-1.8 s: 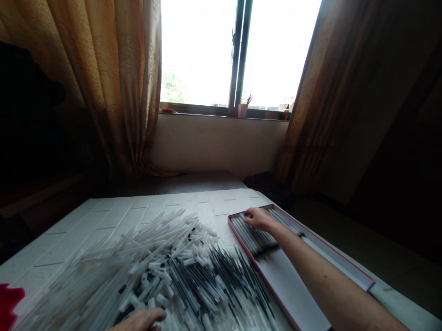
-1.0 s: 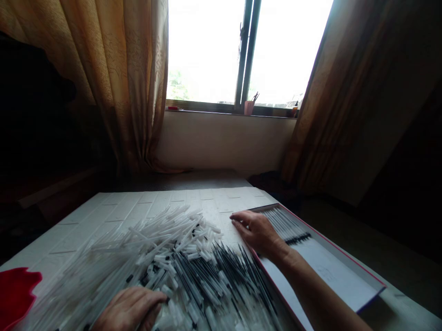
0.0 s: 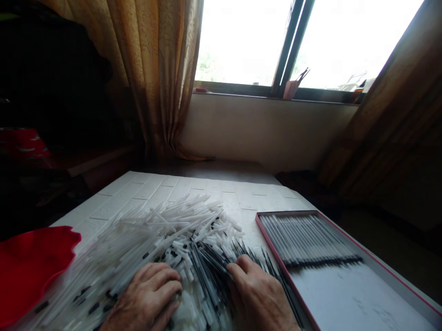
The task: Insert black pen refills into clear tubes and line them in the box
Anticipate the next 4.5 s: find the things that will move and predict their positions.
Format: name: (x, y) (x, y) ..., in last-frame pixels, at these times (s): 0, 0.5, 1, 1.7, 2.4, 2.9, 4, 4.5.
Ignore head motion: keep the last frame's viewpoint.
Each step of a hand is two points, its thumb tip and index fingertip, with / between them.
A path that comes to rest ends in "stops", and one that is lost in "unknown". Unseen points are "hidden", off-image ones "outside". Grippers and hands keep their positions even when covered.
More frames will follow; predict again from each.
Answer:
black pen refill: hidden hidden hidden hidden hidden hidden (166, 230) (179, 250)
left hand: (171, 296)/(180, 293) (171, 303)/(191, 294) (175, 299)/(185, 297) (173, 296)/(188, 293) (171, 299)/(181, 304) (210, 286)/(206, 297) (169, 231)/(172, 227) (183, 245)/(184, 249)

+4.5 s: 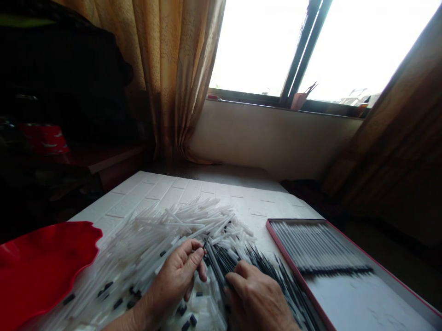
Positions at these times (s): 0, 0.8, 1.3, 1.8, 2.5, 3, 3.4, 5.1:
black pen refill: (201, 250) (197, 246) (212, 262) (195, 278) hidden hidden hidden hidden
clear pen tube: hidden hidden (242, 232) (218, 251) (213, 250) (206, 256) (187, 266) (187, 294)
left hand: (208, 244)/(203, 250) (205, 242)/(200, 248) (215, 263)/(215, 268) (200, 241)/(204, 249) (209, 262)/(211, 245) (200, 264)/(209, 256) (186, 276)/(194, 269) (180, 295)/(188, 282)
right hand: (233, 286)/(229, 293) (226, 263)/(222, 268) (233, 229)/(234, 240) (214, 247)/(215, 255) (226, 244)/(219, 248) (205, 260)/(198, 274) (243, 250)/(240, 260) (193, 301)/(193, 308)

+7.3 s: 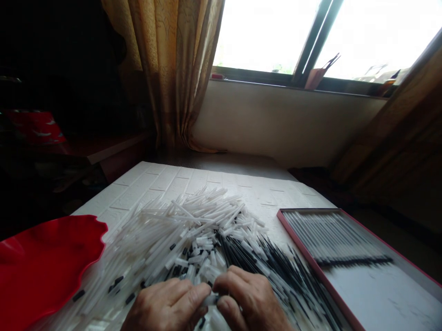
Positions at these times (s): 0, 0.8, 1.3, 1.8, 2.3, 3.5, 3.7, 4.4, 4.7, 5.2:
clear pen tube: (206, 296) (207, 300) (206, 293) (207, 301) (206, 295) (207, 299) (207, 296) (216, 279) (215, 277) (225, 270)
right hand: (221, 301)/(217, 301) (218, 294)/(225, 313) (221, 292)/(216, 299) (215, 296)/(230, 324) (219, 292)/(218, 303) (214, 301)/(225, 317) (214, 298)/(220, 309) (235, 270)/(238, 292) (233, 269)/(232, 285) (240, 262)/(234, 264)

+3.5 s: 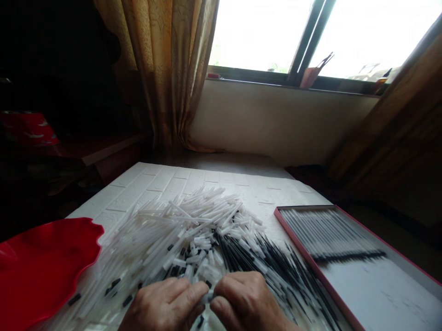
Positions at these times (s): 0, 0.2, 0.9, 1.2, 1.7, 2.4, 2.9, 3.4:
clear pen tube: (205, 298) (204, 295) (213, 278) (213, 276) (222, 269) (255, 245) (250, 253) (239, 265)
small black end plug: hidden hidden hidden hidden (255, 253) (286, 235) (283, 239) (276, 245)
left hand: (198, 304)/(207, 289) (197, 301)/(207, 287) (195, 297)/(201, 285) (195, 297)/(200, 286) (196, 292)/(203, 281) (211, 311)/(219, 311) (206, 297)/(207, 289) (199, 295)/(207, 275)
right hand: (211, 300)/(223, 316) (211, 297)/(218, 307) (232, 268)/(235, 290) (230, 267)/(230, 283) (237, 260)/(231, 262) (252, 236)/(248, 241) (249, 243)/(245, 248) (242, 253)/(238, 263)

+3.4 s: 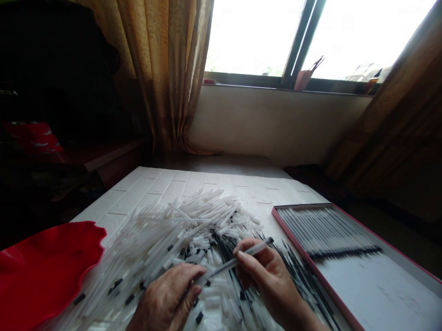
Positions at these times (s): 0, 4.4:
right hand: (237, 250)/(235, 260) (301, 225)/(299, 219)

